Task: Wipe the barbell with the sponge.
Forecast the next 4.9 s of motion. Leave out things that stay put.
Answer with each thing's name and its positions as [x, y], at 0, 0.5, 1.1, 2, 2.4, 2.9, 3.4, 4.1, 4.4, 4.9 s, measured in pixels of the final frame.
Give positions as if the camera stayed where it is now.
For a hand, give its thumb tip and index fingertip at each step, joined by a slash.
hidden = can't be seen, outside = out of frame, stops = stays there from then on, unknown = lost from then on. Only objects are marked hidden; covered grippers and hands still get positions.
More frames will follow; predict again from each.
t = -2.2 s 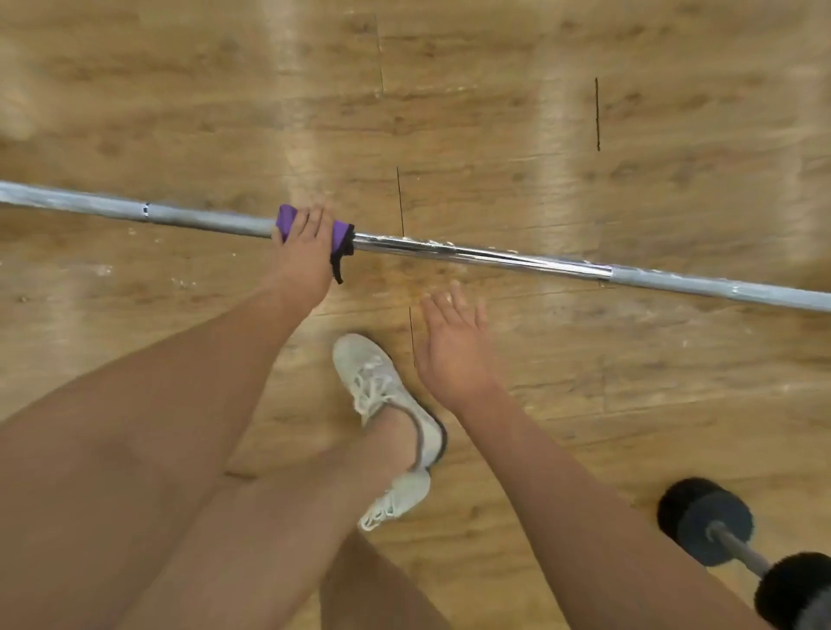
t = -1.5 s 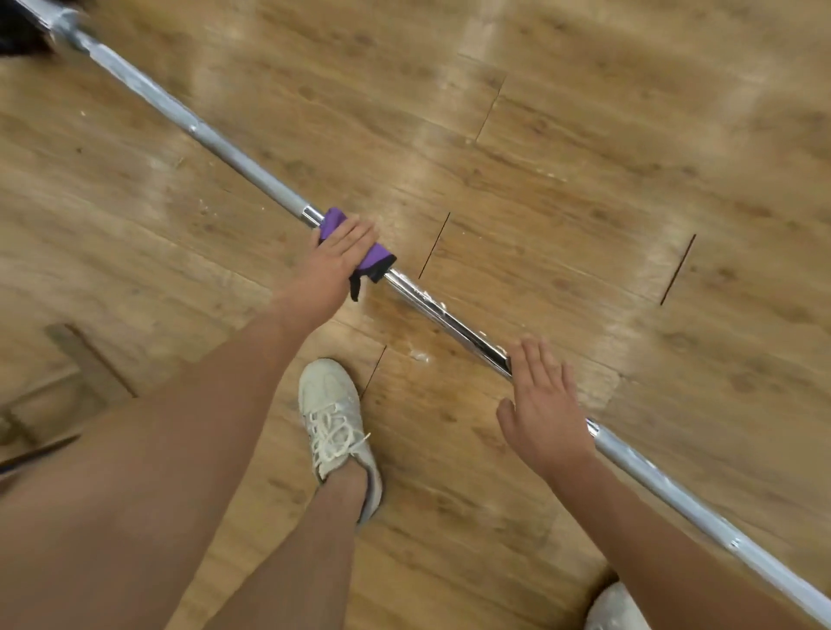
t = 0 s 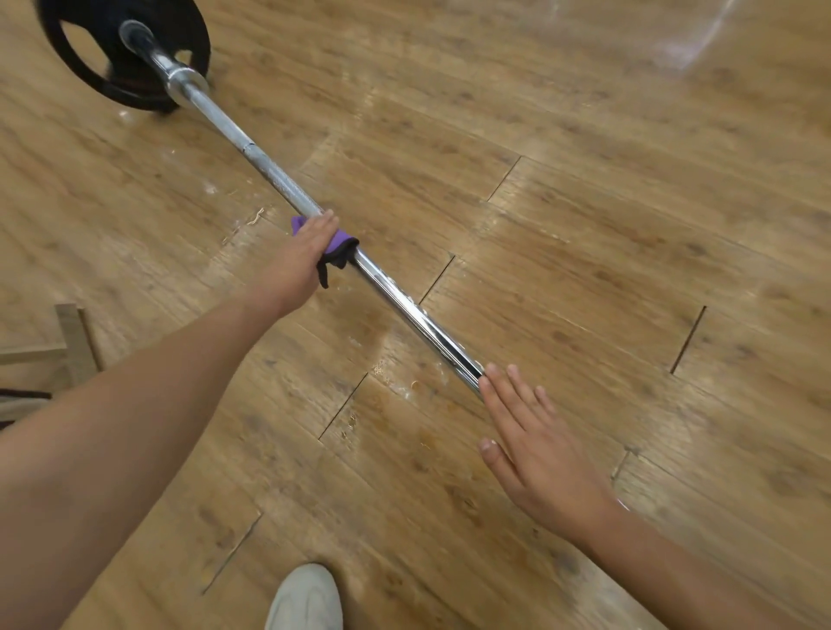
purple sponge with black trim: [326, 242] [358, 255] [349, 246] [357, 256] [353, 255] [353, 240] [375, 255] [346, 274] [324, 280] [315, 304]
steel barbell with black plates: [418, 318] [427, 329] [424, 324] [428, 329] [425, 328] [427, 321] [432, 317] [408, 347] [389, 360] [367, 375]
left hand: [298, 263]/[329, 217] [343, 275]/[374, 227] [326, 263]/[364, 227] [327, 271]/[370, 232] [324, 274]/[367, 228] [332, 261]/[367, 214] [348, 275]/[387, 227] [334, 291]/[359, 250] [297, 296]/[337, 255] [284, 322]/[328, 277]
right hand: [483, 437]/[485, 379] [482, 439]/[488, 377] [483, 439]/[488, 378] [483, 444]/[488, 380] [483, 445]/[488, 380] [489, 439]/[493, 372] [491, 439]/[498, 369] [457, 481]/[466, 401] [448, 501]/[449, 423] [442, 531]/[430, 449]

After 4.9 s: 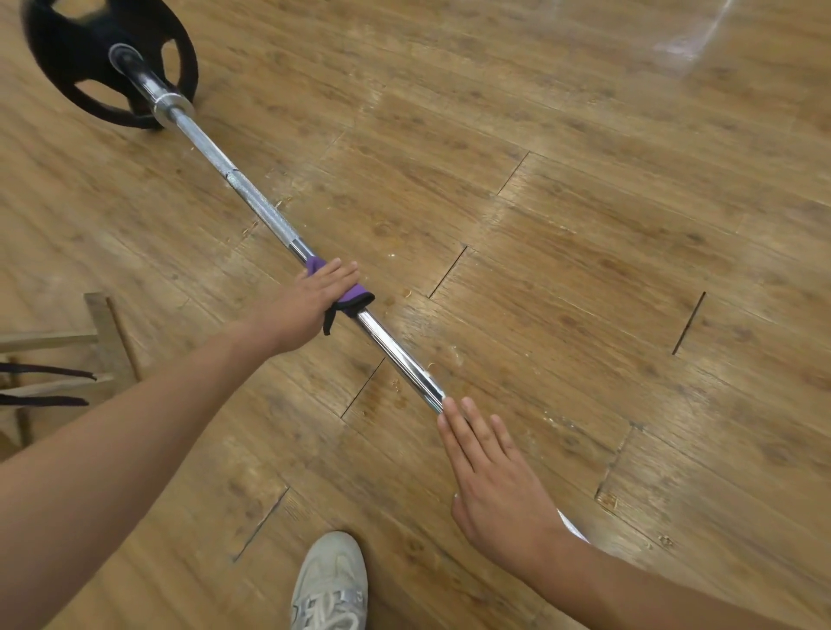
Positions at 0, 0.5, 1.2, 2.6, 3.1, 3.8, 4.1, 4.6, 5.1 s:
purple sponge with black trim: [340, 287] [320, 292] [328, 297] [369, 253] [393, 264] [410, 259] [422, 261] [411, 251] [423, 253]
steel barbell with black plates: [393, 351] [382, 362] [383, 355] [423, 319] [435, 306] [446, 295] [449, 292] [449, 293] [458, 284]
left hand: [312, 304]/[353, 262] [298, 311]/[330, 269] [304, 314]/[338, 272] [348, 266]/[383, 236] [367, 280]/[406, 247] [388, 272]/[423, 236] [401, 270]/[438, 248] [393, 263]/[425, 232] [407, 269]/[438, 234]
right hand: [462, 494]/[451, 419] [452, 501]/[437, 431] [435, 482]/[441, 425] [486, 436]/[486, 376] [500, 427]/[497, 363] [514, 411]/[514, 348] [516, 410]/[516, 344] [518, 410]/[517, 345] [528, 400]/[527, 334]

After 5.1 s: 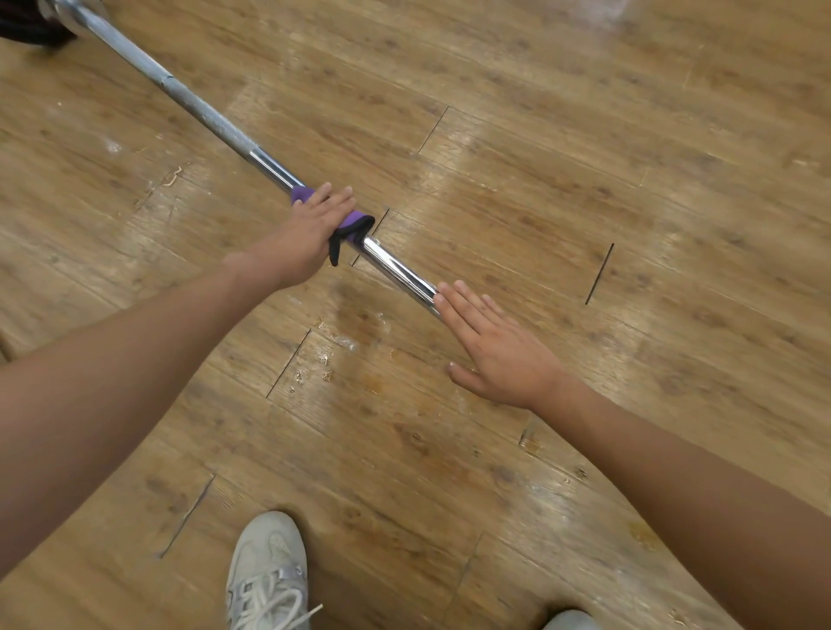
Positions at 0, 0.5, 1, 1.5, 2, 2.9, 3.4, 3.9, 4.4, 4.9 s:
purple sponge with black trim: [334, 217] [356, 215] [370, 216] [358, 209] [381, 211] [410, 210] [429, 234] [417, 258] [404, 285] [385, 280]
steel barbell with black plates: [370, 247] [381, 242] [391, 243] [395, 246] [402, 237] [415, 219] [412, 226] [400, 251] [381, 271] [371, 278]
left hand: [318, 235]/[349, 195] [337, 231]/[371, 193] [351, 230]/[383, 195] [338, 226]/[372, 184] [365, 227]/[395, 189] [389, 225]/[428, 187] [415, 248]/[452, 213] [405, 275]/[444, 235] [384, 300]/[425, 261] [375, 294]/[408, 258]
right hand: [447, 360]/[443, 294] [460, 346]/[454, 282] [487, 375]/[500, 315] [475, 391]/[503, 327] [483, 363]/[511, 311] [542, 300]/[575, 277] [534, 309]/[564, 285] [513, 341]/[539, 309] [495, 369]/[513, 330] [491, 383]/[504, 339]

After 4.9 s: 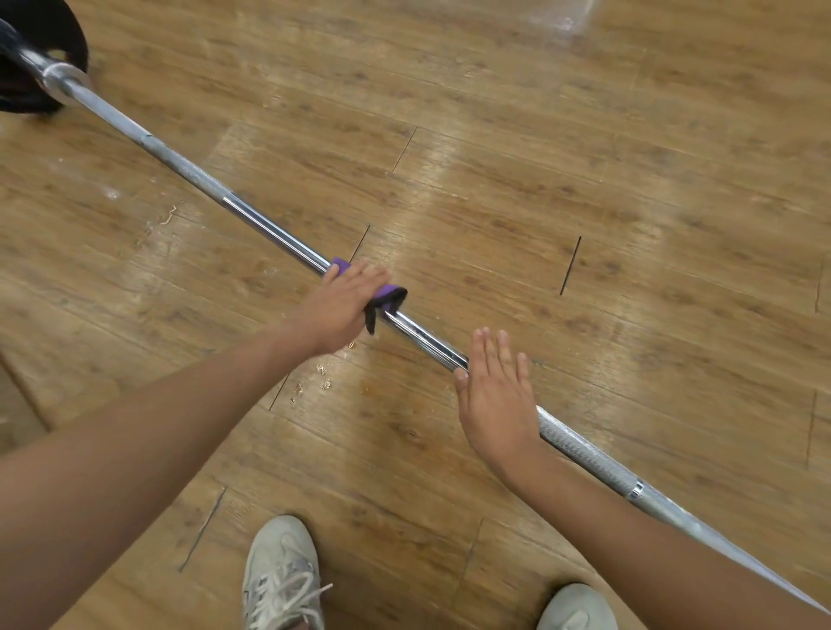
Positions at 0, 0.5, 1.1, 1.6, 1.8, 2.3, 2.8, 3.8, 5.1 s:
purple sponge with black trim: [367, 287] [373, 296] [381, 292] [401, 302] [403, 303] [410, 305] [445, 316] [458, 320] [472, 323]
steel barbell with black plates: [353, 286] [360, 290] [355, 280] [363, 281] [365, 282] [376, 282] [378, 275] stops
left hand: [359, 300]/[386, 265] [357, 306]/[394, 276] [394, 306]/[402, 279] [416, 314]/[422, 323] [418, 309]/[425, 321] [424, 318]/[429, 320] [451, 336]/[468, 299] [467, 339]/[479, 304] [481, 340]/[494, 301]
right hand: [468, 369]/[480, 330] [470, 384]/[478, 337] [587, 457]/[598, 416] [608, 462]/[632, 419] [609, 463]/[634, 420] [619, 449]/[639, 404] [634, 423]/[656, 386] [636, 422]/[654, 385] [640, 418]/[656, 382]

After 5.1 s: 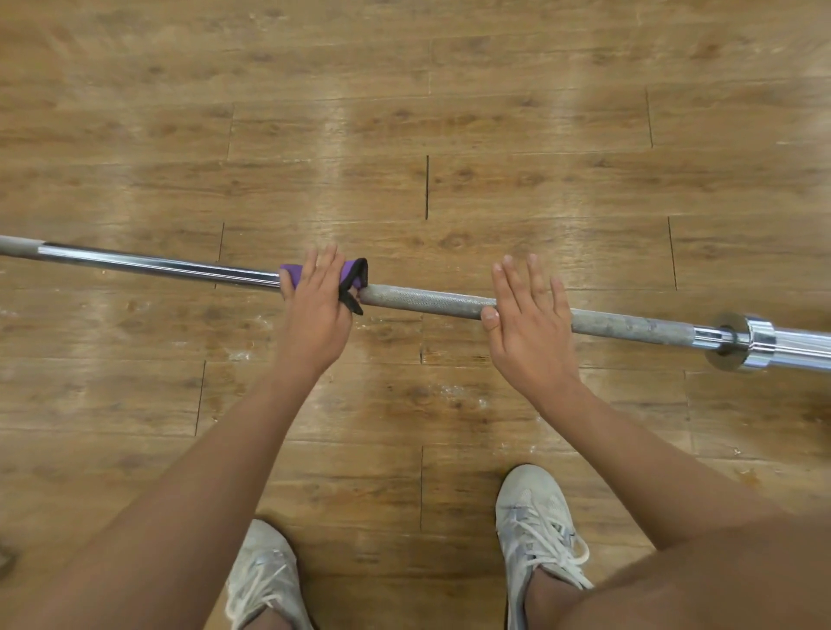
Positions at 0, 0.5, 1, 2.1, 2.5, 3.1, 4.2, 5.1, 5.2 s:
purple sponge with black trim: [325, 279] [325, 301] [322, 321] [318, 356] [315, 357] [315, 314] [321, 295] [356, 332] [356, 337]
steel barbell with black plates: [192, 270] [190, 292] [186, 317] [172, 346] [173, 335] [174, 309] [180, 280] [175, 316] [173, 319]
left hand: [339, 292]/[338, 251] [339, 313]/[337, 271] [336, 331]/[336, 293] [332, 367]/[330, 327] [330, 379]/[320, 325] [328, 331]/[325, 285] [334, 314]/[328, 265] [374, 353]/[365, 301] [374, 358]/[365, 306]
right hand: [494, 305]/[504, 267] [494, 333]/[503, 291] [488, 364]/[499, 319] [485, 391]/[494, 348] [487, 380]/[495, 339] [488, 352]/[496, 313] [492, 317]/[500, 283] [580, 366]/[557, 302] [655, 364]/[608, 300]

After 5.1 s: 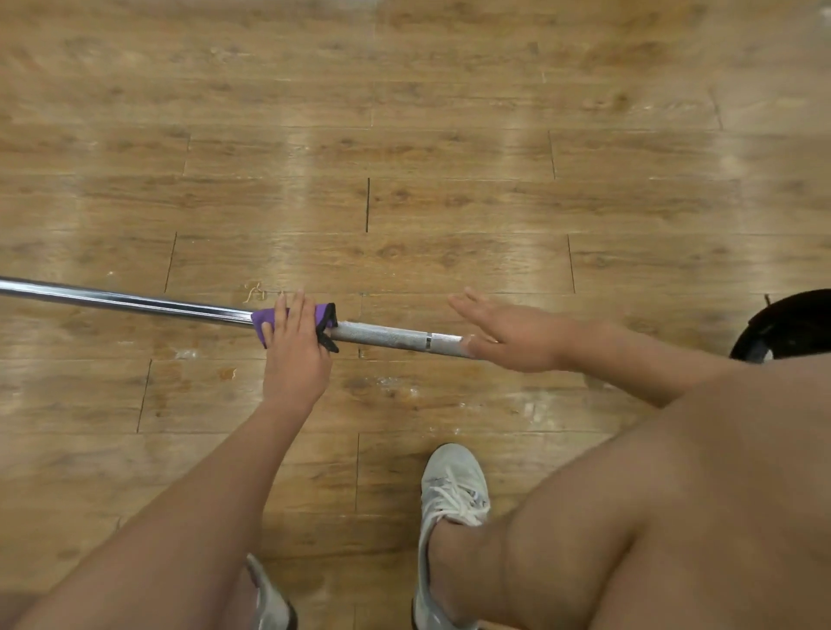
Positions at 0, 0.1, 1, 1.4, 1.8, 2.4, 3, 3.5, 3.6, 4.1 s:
purple sponge with black trim: [295, 323] [295, 328] [298, 314] [322, 310] [322, 312] [332, 313] [340, 316] [331, 323] [329, 326] [320, 345]
steel barbell with black plates: [123, 303] [122, 306] [133, 284] [138, 287] [144, 291] [140, 289] [142, 293] [132, 308] [129, 312] [122, 338]
left hand: [311, 342]/[303, 296] [310, 346]/[304, 301] [317, 330]/[308, 290] [335, 327]/[337, 288] [334, 327]/[333, 288] [350, 329]/[349, 300] [349, 330]/[354, 296] [340, 338]/[347, 302] [338, 339]/[345, 304] [325, 359]/[334, 328]
right hand: [469, 339]/[456, 291] [520, 333]/[490, 288] [495, 340]/[505, 312] [503, 335]/[521, 312] [501, 336]/[516, 314] [501, 335]/[516, 312] [499, 337]/[513, 314] [498, 348]/[514, 324] [498, 353]/[514, 330] [496, 380]/[513, 355]

